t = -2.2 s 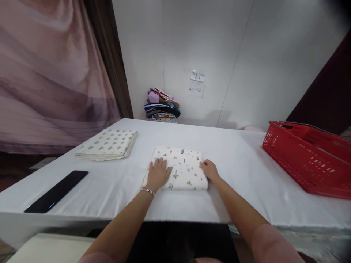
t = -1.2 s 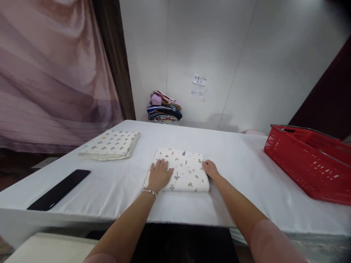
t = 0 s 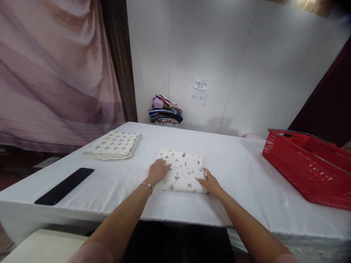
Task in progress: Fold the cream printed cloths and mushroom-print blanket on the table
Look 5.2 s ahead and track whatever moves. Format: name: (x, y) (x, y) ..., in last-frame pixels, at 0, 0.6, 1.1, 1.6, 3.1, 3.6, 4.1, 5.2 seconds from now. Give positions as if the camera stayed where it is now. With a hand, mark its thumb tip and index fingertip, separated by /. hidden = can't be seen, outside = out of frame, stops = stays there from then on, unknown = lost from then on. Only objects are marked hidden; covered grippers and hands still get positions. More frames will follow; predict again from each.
cream mushroom-print blanket: (179, 171) (198, 173) (202, 171) (201, 170) (201, 174) (199, 175) stops
left hand: (169, 166)/(166, 163) (188, 184)/(189, 181) (171, 173)/(175, 172) (170, 171)/(173, 169) (176, 167)/(177, 170) stops
right hand: (199, 180)/(203, 169) (215, 161)/(215, 153) (191, 183)/(189, 171) (177, 186)/(176, 171) (188, 155)/(191, 151) (199, 149)/(199, 146) (198, 147)/(197, 147) (195, 147)/(195, 149)

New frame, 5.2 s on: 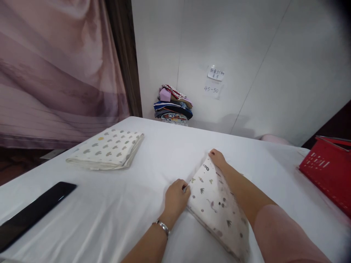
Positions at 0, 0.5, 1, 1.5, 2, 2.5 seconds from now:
left hand: (187, 188)/(187, 191) (187, 187)/(187, 190) (187, 187)/(188, 189) (187, 186)/(187, 189) (187, 185)/(188, 187) (206, 214)/(208, 202)
right hand: (210, 154)/(209, 155) (209, 162)/(212, 155) (201, 165)/(204, 158) (198, 175)/(200, 164) (206, 183)/(206, 172) (244, 210)/(243, 197)

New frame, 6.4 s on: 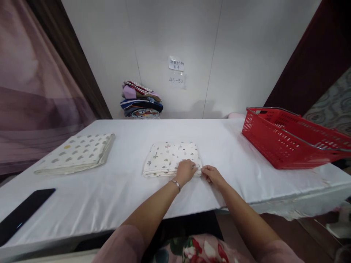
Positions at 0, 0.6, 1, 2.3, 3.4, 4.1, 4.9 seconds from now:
left hand: (197, 168)/(196, 168) (196, 165)/(196, 169) (200, 170)/(198, 170) (199, 169)/(198, 170) (194, 173)/(196, 169) (163, 167)/(170, 163) (146, 171)/(151, 167)

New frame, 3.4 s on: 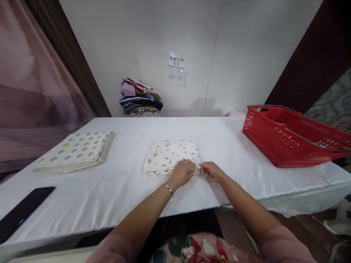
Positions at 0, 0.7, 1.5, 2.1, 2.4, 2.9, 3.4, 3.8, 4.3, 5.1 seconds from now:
left hand: (193, 171)/(196, 168) (163, 165)/(170, 162) (146, 170)/(150, 166) (147, 170)/(152, 163) (167, 162)/(165, 155) (166, 159)/(161, 154) (162, 159)/(158, 152) (165, 156)/(160, 149) (167, 151)/(162, 145) (165, 150)/(162, 145)
right hand: (199, 164)/(202, 168) (198, 168)/(201, 171) (198, 171)/(201, 174) (200, 172)/(200, 172) (180, 166)/(179, 152) (179, 163)/(185, 154) (179, 149)/(185, 142) (183, 151)/(188, 145) (182, 151)/(187, 144) (176, 155)/(179, 148)

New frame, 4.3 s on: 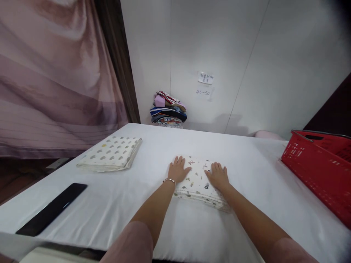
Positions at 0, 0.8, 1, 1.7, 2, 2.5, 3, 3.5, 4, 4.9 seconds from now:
left hand: (190, 167)/(185, 159) (188, 166)/(185, 159) (189, 166)/(186, 159) (177, 183)/(178, 178) (185, 192)/(187, 187) (185, 193)/(188, 190) (184, 191)/(186, 192) (186, 195)/(187, 192) (186, 195)/(188, 192) (193, 196)/(195, 195)
right hand: (206, 170)/(212, 163) (200, 174)/(203, 166) (209, 181)/(211, 172) (210, 182)/(209, 175) (208, 196)/(203, 192) (209, 195)/(208, 201) (208, 197)/(205, 200) (207, 199)/(203, 197) (207, 202)/(202, 200) (204, 200)/(200, 198)

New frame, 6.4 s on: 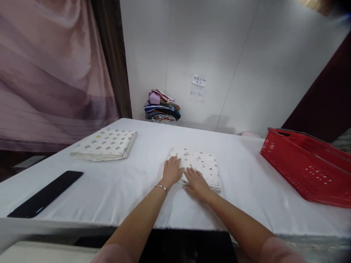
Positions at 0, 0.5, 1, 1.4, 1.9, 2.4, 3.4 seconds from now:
left hand: (183, 168)/(182, 162) (182, 169)/(180, 162) (182, 160)/(177, 154) (182, 161)/(177, 155) (186, 155)/(180, 150) (183, 159)/(179, 152) (180, 163)/(175, 156)
right hand: (184, 186)/(183, 172) (199, 168)/(203, 162) (199, 169)/(202, 163) (201, 160)/(205, 155) (202, 162)/(205, 157) stops

